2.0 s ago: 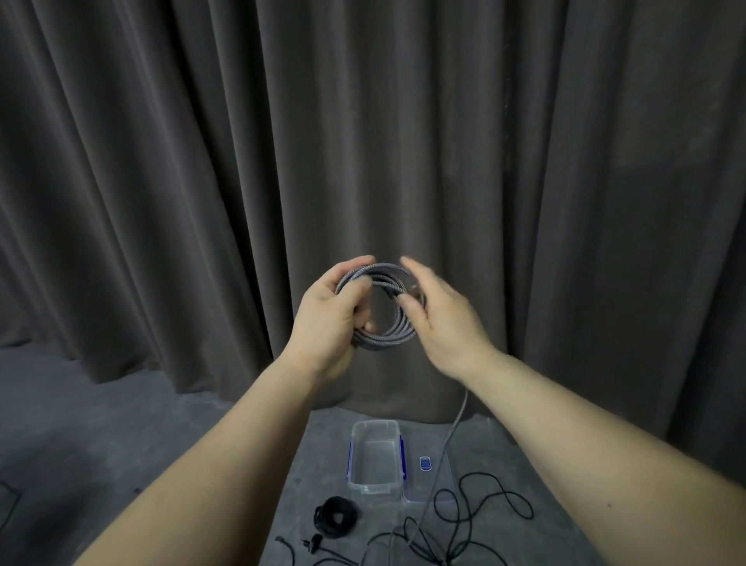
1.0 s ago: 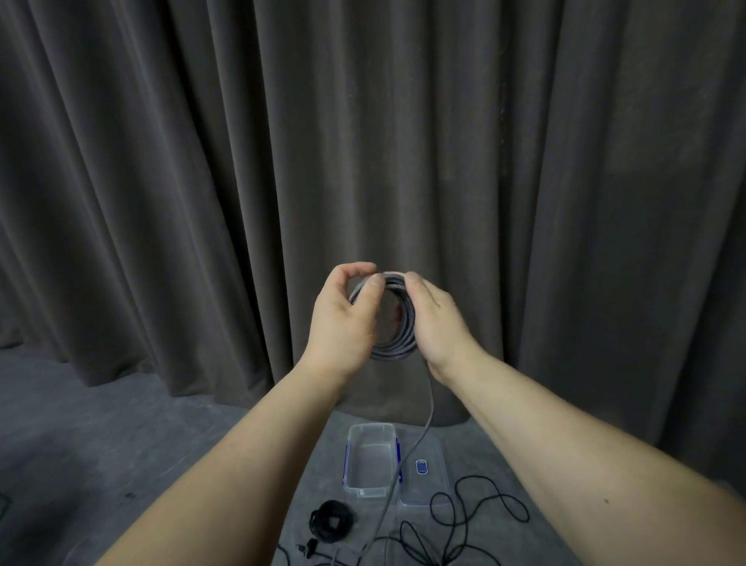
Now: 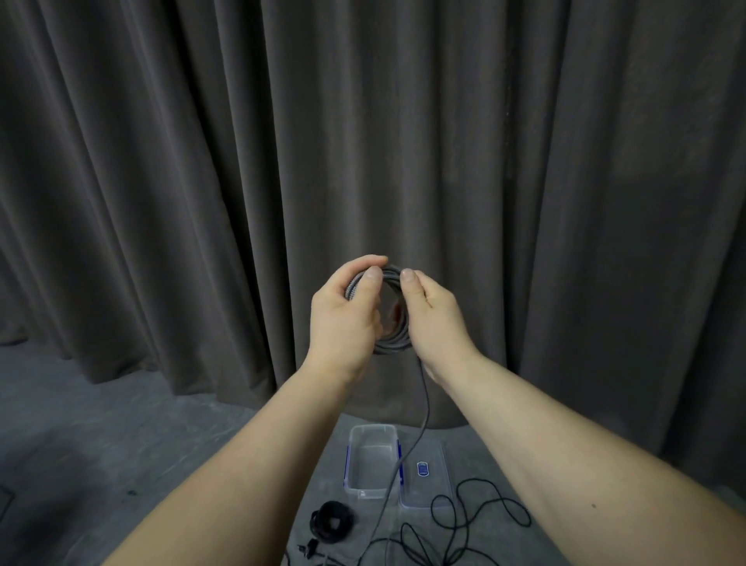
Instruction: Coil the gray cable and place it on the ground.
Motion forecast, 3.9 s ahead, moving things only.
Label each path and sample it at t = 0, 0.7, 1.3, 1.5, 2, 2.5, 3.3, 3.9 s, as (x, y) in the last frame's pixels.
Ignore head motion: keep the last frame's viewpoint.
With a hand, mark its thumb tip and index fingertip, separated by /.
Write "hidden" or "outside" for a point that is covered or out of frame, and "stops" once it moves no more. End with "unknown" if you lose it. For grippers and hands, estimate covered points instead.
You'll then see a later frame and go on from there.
gray braided cable: (385, 309) (281, 280) (310, 296) (333, 302) (369, 319) (365, 311) (363, 308) (340, 312)
left hand: (375, 269)/(389, 264) (248, 244)/(261, 238) (289, 259)/(301, 253) (314, 266)/(327, 261) (360, 284)/(371, 269) (352, 273)/(362, 266) (355, 264)/(362, 259) (329, 277)/(336, 267)
right hand: (404, 269)/(384, 286) (399, 354)/(408, 359) (423, 278)/(418, 294) (406, 315)/(428, 280) (401, 271)/(393, 278) (400, 269)/(391, 283) (394, 293)/(386, 280) (360, 333)/(341, 337)

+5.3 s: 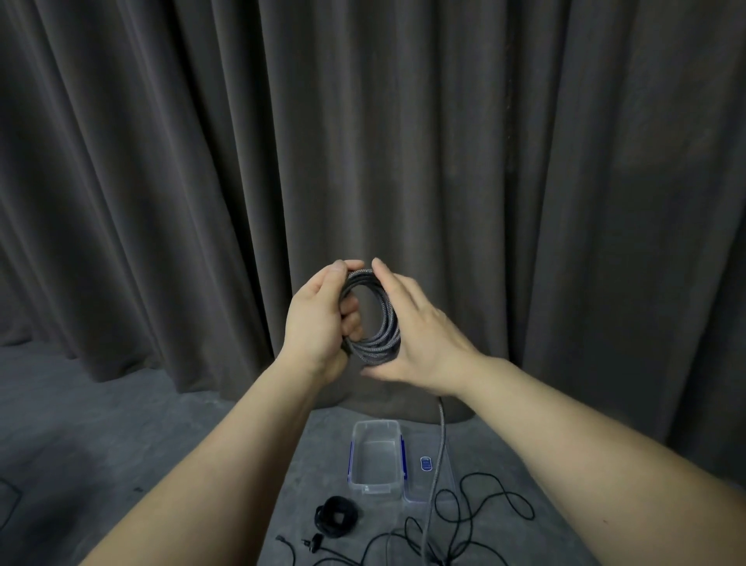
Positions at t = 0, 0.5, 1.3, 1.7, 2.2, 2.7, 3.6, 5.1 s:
gray braided cable: (371, 316) (372, 319) (377, 318) (381, 326) (382, 323) (392, 315) (389, 319) (378, 335)
left hand: (340, 262)/(364, 268) (336, 269)/(367, 278) (351, 272)/(373, 271) (361, 283)/(381, 281) (364, 279)/(386, 278) (369, 269)/(395, 266) (368, 287)/(383, 268) (374, 299)/(381, 290)
right hand: (361, 373)/(375, 254) (366, 374)/(367, 264) (367, 369)/(374, 258) (407, 289)/(385, 277) (406, 285)/(391, 274) (404, 280)/(388, 258) (405, 266)/(389, 286) (371, 305)/(378, 302)

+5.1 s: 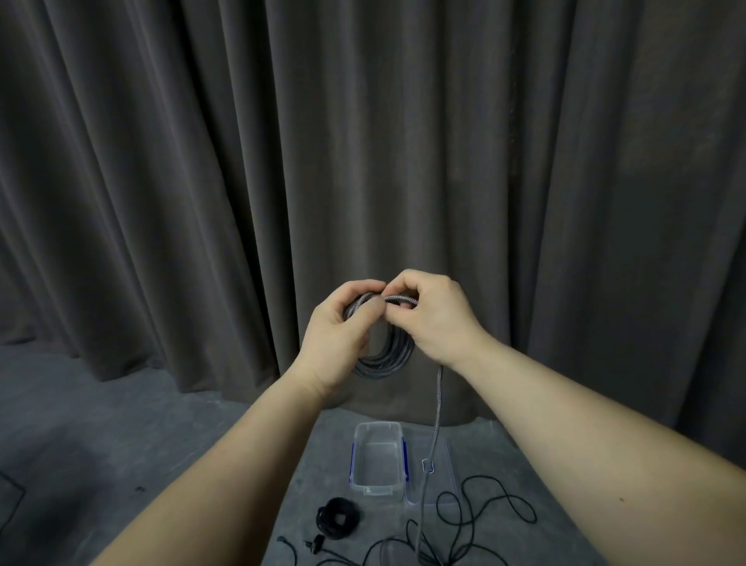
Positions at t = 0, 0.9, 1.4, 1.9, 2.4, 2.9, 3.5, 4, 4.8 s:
gray braided cable: (385, 336) (392, 323) (388, 319) (389, 323) (398, 320) (327, 300) (357, 330) (384, 328) (380, 309)
left hand: (381, 301)/(388, 291) (359, 281)/(382, 273) (361, 271)/(383, 274) (368, 265)/(394, 274) (383, 280)/(396, 264) (289, 259)/(309, 254) (328, 280)/(355, 284) (369, 291)/(382, 283) (369, 275)/(367, 257)
right hand: (377, 306)/(385, 304) (417, 288)/(404, 286) (390, 292)/(387, 261) (399, 278)/(383, 264) (409, 270)/(393, 290) (413, 380)/(405, 363) (360, 317)/(347, 314) (376, 290)/(405, 302) (389, 309)/(396, 272)

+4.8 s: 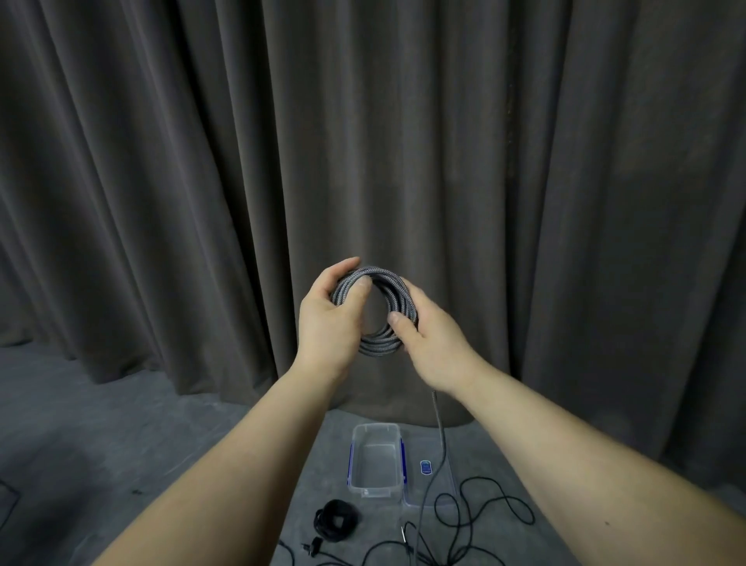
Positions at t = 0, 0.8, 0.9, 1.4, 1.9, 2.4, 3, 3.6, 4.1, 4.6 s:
gray braided cable: (377, 310) (387, 324) (393, 325) (372, 339) (373, 354) (330, 410) (335, 437) (396, 453) (394, 443) (388, 433)
left hand: (364, 277)/(363, 259) (367, 285)/(376, 274) (375, 286)/(379, 274) (356, 302)/(362, 299) (361, 326)/(369, 319) (307, 392)/(310, 388) (329, 414)/(325, 409) (381, 419)/(391, 424) (375, 408)/(386, 412) (373, 407)/(375, 405)
right hand: (385, 310)/(393, 274) (411, 296)/(401, 285) (419, 297)/(407, 289) (356, 388)/(386, 283) (357, 394)/(377, 317) (405, 431)/(406, 425) (393, 455)/(390, 456) (387, 422)/(396, 422) (403, 431)/(408, 425) (389, 454)/(395, 395)

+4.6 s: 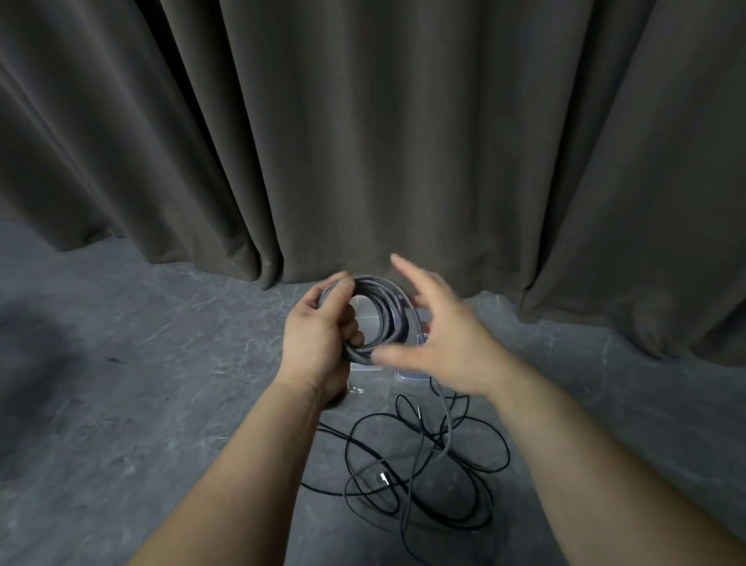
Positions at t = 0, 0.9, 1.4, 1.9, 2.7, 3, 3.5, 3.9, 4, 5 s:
gray braided cable: (372, 319) (390, 312) (384, 315) (354, 298) (343, 311) (384, 330) (400, 333) (398, 325) (395, 326) (379, 308)
left hand: (348, 280)/(351, 276) (367, 271)/(378, 267) (350, 269)/(364, 270) (308, 262)/(320, 268) (335, 276)/(330, 265) (358, 280)/(372, 281) (374, 280)/(391, 291) (369, 277)/(385, 280) (382, 288)/(385, 280) (347, 269)/(364, 276)
right hand: (370, 353)/(384, 261) (359, 365)/(395, 262) (395, 319)/(395, 260) (388, 348)/(393, 301) (368, 335)/(353, 338) (365, 303)/(371, 286) (381, 297)/(389, 279) (409, 274)/(407, 281) (411, 272)/(409, 281) (390, 289)/(385, 244)

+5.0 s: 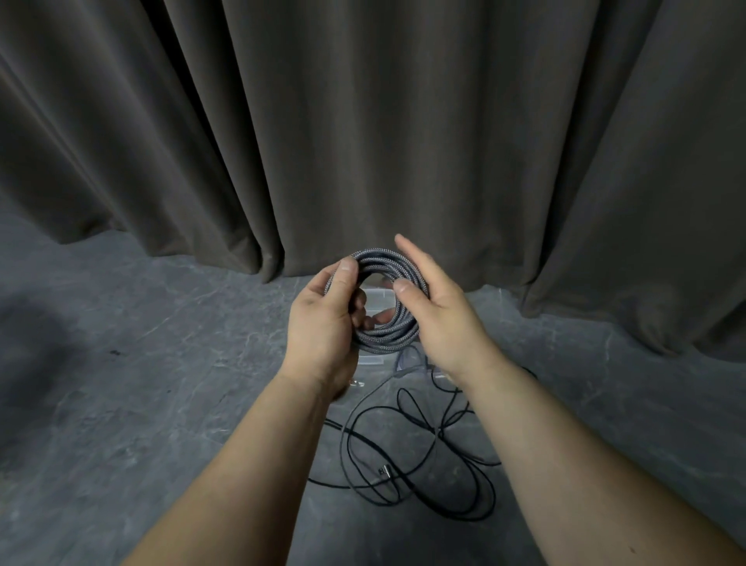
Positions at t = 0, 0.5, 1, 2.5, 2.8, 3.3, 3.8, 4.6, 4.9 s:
gray braided cable: (382, 300) (392, 299) (383, 302) (292, 296) (313, 291) (371, 322) (374, 317) (336, 292) (337, 287)
left hand: (351, 259)/(367, 267) (388, 277)/(389, 270) (357, 261)/(370, 265) (252, 267)/(266, 277) (295, 260)/(283, 255) (358, 279)/(369, 283) (359, 279)/(364, 283) (311, 264)/(315, 263) (311, 259)/(312, 259)
right hand: (395, 281)/(389, 234) (414, 272)/(400, 245) (401, 274)/(389, 244) (443, 283)/(444, 292) (426, 336)/(418, 339) (370, 311)/(393, 304) (399, 301)/(415, 304) (416, 328)/(409, 271) (404, 277)/(414, 261)

